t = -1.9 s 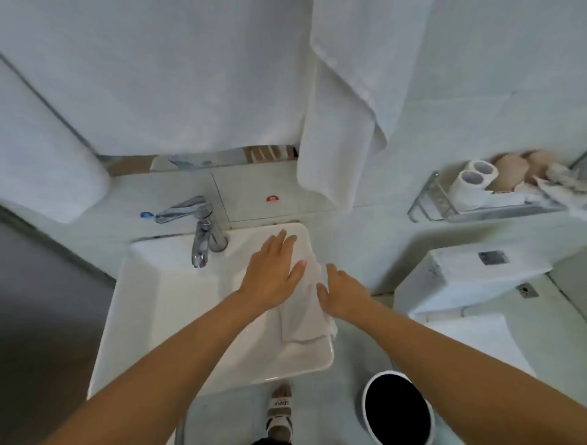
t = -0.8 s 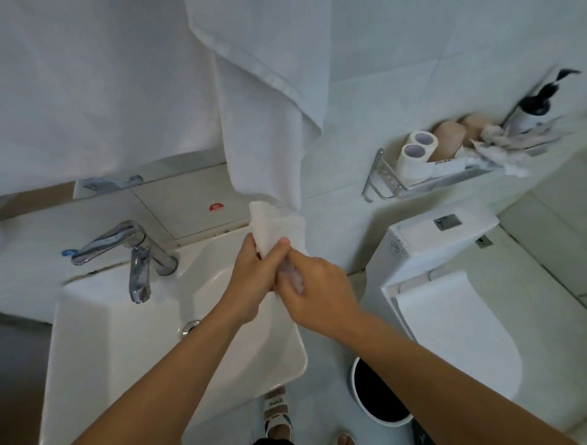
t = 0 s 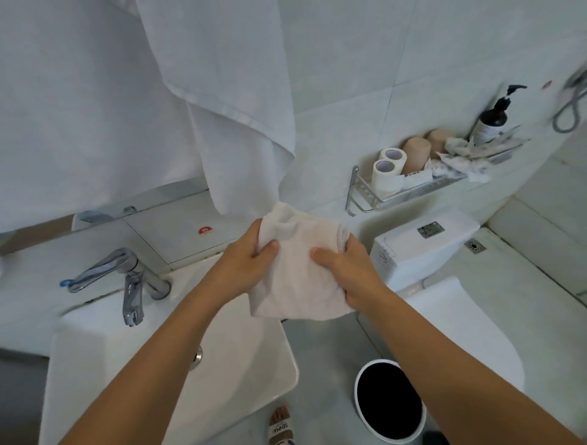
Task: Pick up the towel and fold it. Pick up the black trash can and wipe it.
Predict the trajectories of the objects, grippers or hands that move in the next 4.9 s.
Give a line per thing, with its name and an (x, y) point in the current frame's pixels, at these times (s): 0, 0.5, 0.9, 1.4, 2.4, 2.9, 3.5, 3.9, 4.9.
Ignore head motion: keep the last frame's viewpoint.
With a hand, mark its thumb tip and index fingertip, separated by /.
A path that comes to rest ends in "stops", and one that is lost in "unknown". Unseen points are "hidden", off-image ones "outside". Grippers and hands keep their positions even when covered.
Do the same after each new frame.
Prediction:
white towel: (298, 266) (359, 263) (451, 302) (550, 345) outside outside outside outside outside
black rectangular trash can: (435, 439) (435, 439) (435, 439) (435, 439) (435, 439) (435, 439) outside outside outside
left hand: (276, 240)/(280, 220) (311, 227)/(357, 241) (439, 318)/(439, 247) (541, 358)/(557, 328) outside outside outside outside outside
right hand: (314, 253)/(319, 234) (332, 265)/(340, 238) (441, 307)/(443, 271) (551, 376)/(551, 351) outside/(562, 437) outside outside outside outside

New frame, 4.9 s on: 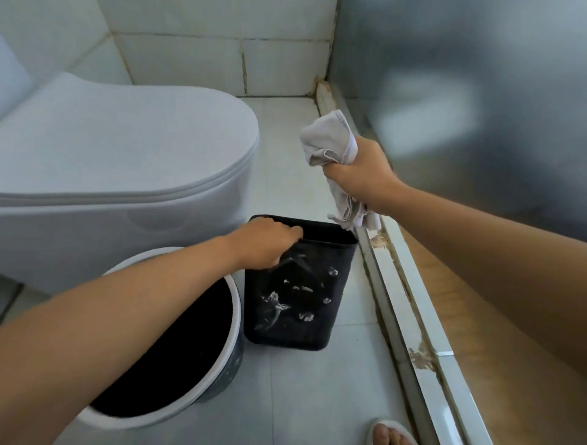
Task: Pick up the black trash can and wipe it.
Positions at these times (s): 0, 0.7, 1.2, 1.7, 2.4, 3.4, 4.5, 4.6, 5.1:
white towel: (334, 154) outside outside outside outside outside outside outside outside
black rectangular trash can: (297, 284) (349, 135) outside outside outside outside outside outside outside
left hand: (278, 245)/(289, 238) outside/(246, 12) unknown
right hand: (330, 166)/(329, 158) outside outside outside outside outside outside outside outside

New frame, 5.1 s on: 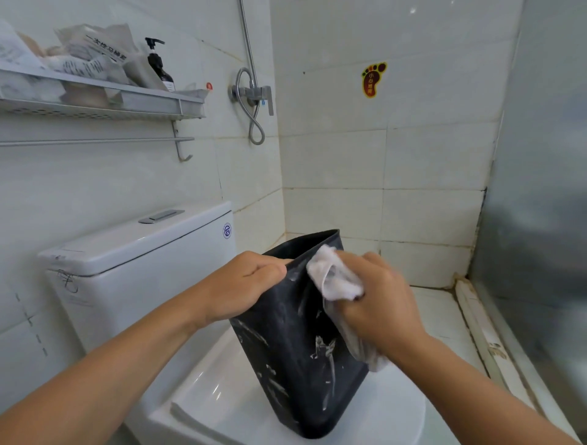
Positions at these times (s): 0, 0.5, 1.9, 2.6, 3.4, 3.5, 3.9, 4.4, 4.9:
white towel: (337, 284) (329, 285) (313, 298) (305, 318) (333, 293) (320, 297) (312, 309) (317, 299) (332, 294)
black rectangular trash can: (301, 335) (302, 337) (286, 336) (286, 343) (296, 337) (292, 338) (288, 339) (290, 337) (294, 336)
left hand: (282, 267)/(272, 289) (294, 266)/(284, 287) (284, 262)/(273, 283) (279, 260)/(287, 280) (286, 262)/(273, 286) (287, 261)/(279, 287) (288, 259)/(284, 280) (280, 262)/(269, 287) (290, 260)/(279, 284)
right hand: (334, 293)/(323, 264) (326, 296)/(316, 268) (300, 297)/(306, 266) (295, 327)/(293, 288) (319, 273)/(322, 260) (308, 296)/(309, 273) (298, 312)/(297, 282) (301, 293)/(304, 266) (316, 272)/(321, 261)

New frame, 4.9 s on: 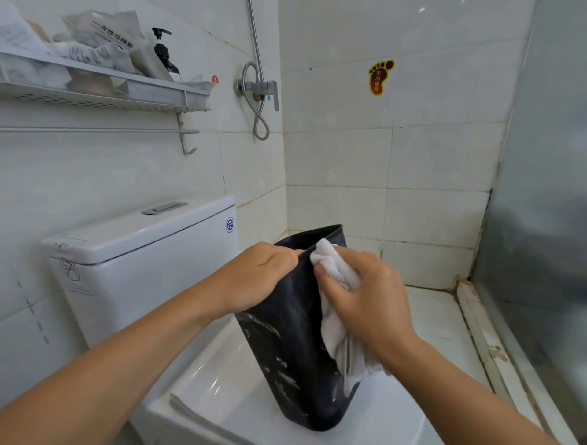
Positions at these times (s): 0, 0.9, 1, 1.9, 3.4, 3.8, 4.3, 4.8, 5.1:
white towel: (336, 289) (321, 309) (306, 319) (317, 326) (377, 309) (378, 286) (370, 292) (361, 306) (375, 294)
black rectangular trash can: (296, 330) (294, 331) (286, 337) (290, 324) (318, 333) (322, 338) (318, 338) stops
left hand: (294, 254)/(282, 278) (295, 253)/(288, 277) (290, 253)/(277, 278) (300, 236)/(288, 256) (313, 243)/(298, 262) (318, 248)/(301, 266) (316, 246)/(300, 263) (318, 249)/(332, 242) (320, 250)/(331, 250)
right hand: (320, 267)/(325, 256) (310, 311)/(311, 283) (296, 327)/(293, 299) (309, 339)/(309, 304) (361, 307)/(362, 288) (362, 280)/(365, 259) (354, 287)/(357, 264) (346, 302)/(349, 286) (365, 263)/(370, 258)

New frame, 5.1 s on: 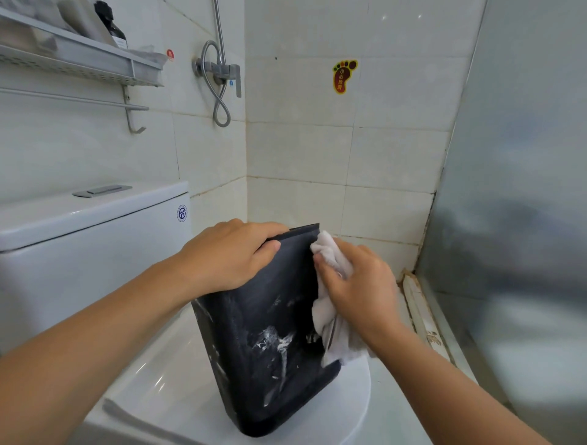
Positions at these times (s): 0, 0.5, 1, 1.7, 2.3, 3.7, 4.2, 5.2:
white towel: (328, 284) (314, 279) (272, 295) (298, 276) (260, 303) (250, 328) (260, 326) (289, 291)
black rectangular trash can: (268, 328) (264, 329) (244, 322) (255, 324) (235, 323) (220, 316) (225, 318) (247, 328)
left hand: (276, 240)/(286, 241) (276, 239)/(289, 236) (255, 231)/(267, 242) (260, 233)/(252, 248) (246, 230)/(235, 244) (220, 227)/(208, 244) (228, 228)/(213, 244) (256, 231)/(242, 248)
right hand: (320, 254)/(325, 249) (314, 245)/(320, 229) (268, 302)/(273, 259) (292, 262)/(298, 235) (256, 315)/(253, 272) (247, 337)/(237, 299) (256, 334)/(246, 291) (280, 283)/(277, 254)

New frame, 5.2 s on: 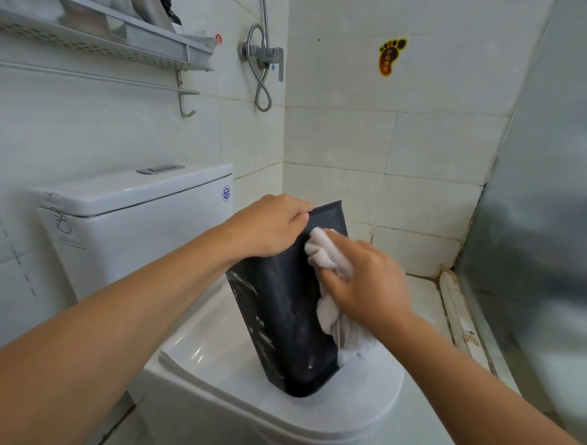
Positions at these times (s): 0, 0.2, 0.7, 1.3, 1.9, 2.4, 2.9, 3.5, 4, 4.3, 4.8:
white towel: (330, 271) (345, 276) (349, 283) (332, 266) (326, 251) (342, 240) (339, 236) (306, 250) (299, 291) (283, 269) (297, 291)
black rectangular trash can: (289, 301) (290, 302) (294, 300) (293, 298) (293, 301) (302, 304) (303, 305) (293, 306) (274, 303) (274, 302) (264, 295)
left hand: (301, 211)/(287, 226) (312, 210)/(307, 232) (296, 220)/(328, 226) (282, 213)/(315, 224) (282, 212)/(321, 215) (291, 217)/(327, 221) (298, 219)/(325, 229) (292, 215)/(308, 227) (263, 218)/(290, 220) (265, 219)/(289, 223) (250, 216)/(275, 221)
right hand: (322, 262)/(320, 235) (338, 247)/(340, 236) (340, 254)/(361, 234) (322, 267)/(345, 256) (319, 255)/(334, 219) (337, 246)/(346, 208) (336, 243)/(341, 205) (311, 268)/(302, 228) (304, 307)/(288, 272) (290, 283)/(274, 248) (287, 294)/(289, 264)

